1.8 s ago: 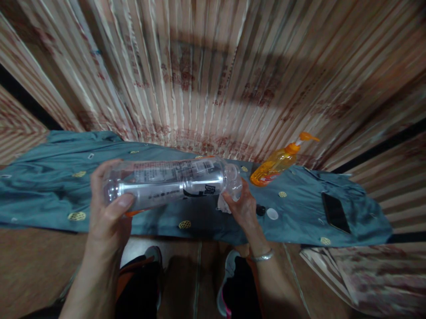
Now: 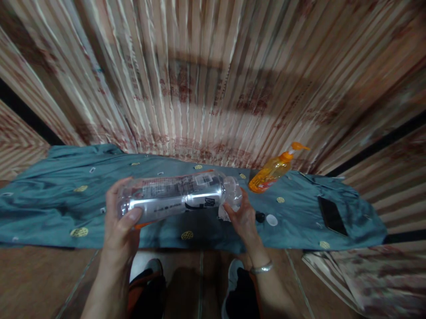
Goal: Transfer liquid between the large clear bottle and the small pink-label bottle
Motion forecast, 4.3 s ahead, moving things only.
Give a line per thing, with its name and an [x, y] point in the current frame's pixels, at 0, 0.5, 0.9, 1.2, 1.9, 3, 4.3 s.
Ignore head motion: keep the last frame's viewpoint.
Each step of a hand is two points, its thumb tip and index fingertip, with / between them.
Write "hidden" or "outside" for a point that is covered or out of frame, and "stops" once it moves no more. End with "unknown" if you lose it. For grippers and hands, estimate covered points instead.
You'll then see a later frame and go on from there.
left hand: [141, 207]/[129, 181] [141, 204]/[131, 179] [142, 204]/[133, 180] [143, 202]/[133, 180] [138, 204]/[133, 177] [155, 202]/[137, 177] [156, 202]/[138, 176]

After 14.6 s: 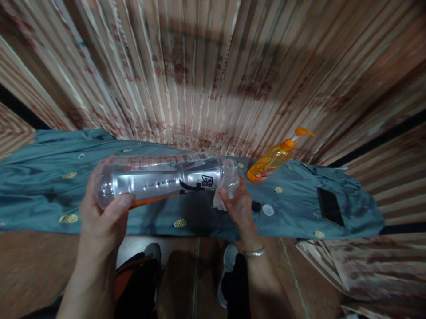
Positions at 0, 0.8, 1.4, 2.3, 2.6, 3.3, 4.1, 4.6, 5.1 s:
large clear bottle with silver label: [162, 177] [163, 178] [163, 178] [163, 177] [163, 177] [163, 177] [163, 177] [169, 178] [179, 180]
small clear pink-label bottle: [231, 181] [231, 181] [231, 181] [231, 181] [231, 181] [232, 182] [232, 182] [233, 184] [239, 186]
left hand: [140, 196]/[115, 159] [138, 195]/[115, 157] [141, 197]/[115, 159] [138, 195]/[116, 157] [137, 196]/[115, 157] [140, 197]/[113, 157] [139, 196]/[113, 158] [139, 198]/[116, 157] [146, 203]/[130, 158]
right hand: [220, 187]/[234, 173] [220, 187]/[233, 174] [220, 187]/[233, 174] [220, 187]/[233, 174] [220, 187]/[233, 174] [221, 187]/[232, 174] [221, 187]/[233, 174] [220, 185]/[235, 175] [220, 187]/[243, 177]

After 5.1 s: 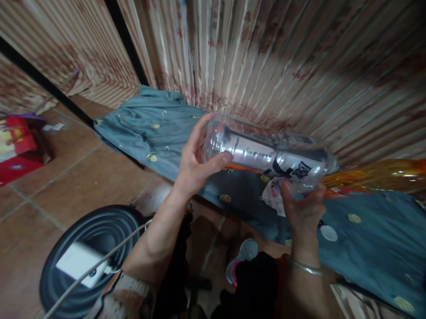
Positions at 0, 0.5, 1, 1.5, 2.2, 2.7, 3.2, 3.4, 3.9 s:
large clear bottle with silver label: [268, 153] [265, 152] [255, 148] [254, 147] [254, 146] [250, 144] [249, 143] [253, 143] [257, 146]
left hand: [230, 164]/[221, 116] [229, 162]/[219, 117] [222, 158]/[214, 114] [222, 158]/[214, 112] [220, 162]/[212, 111] [224, 161]/[214, 109] [223, 158]/[219, 115] [228, 161]/[222, 114] [222, 159]/[216, 113]

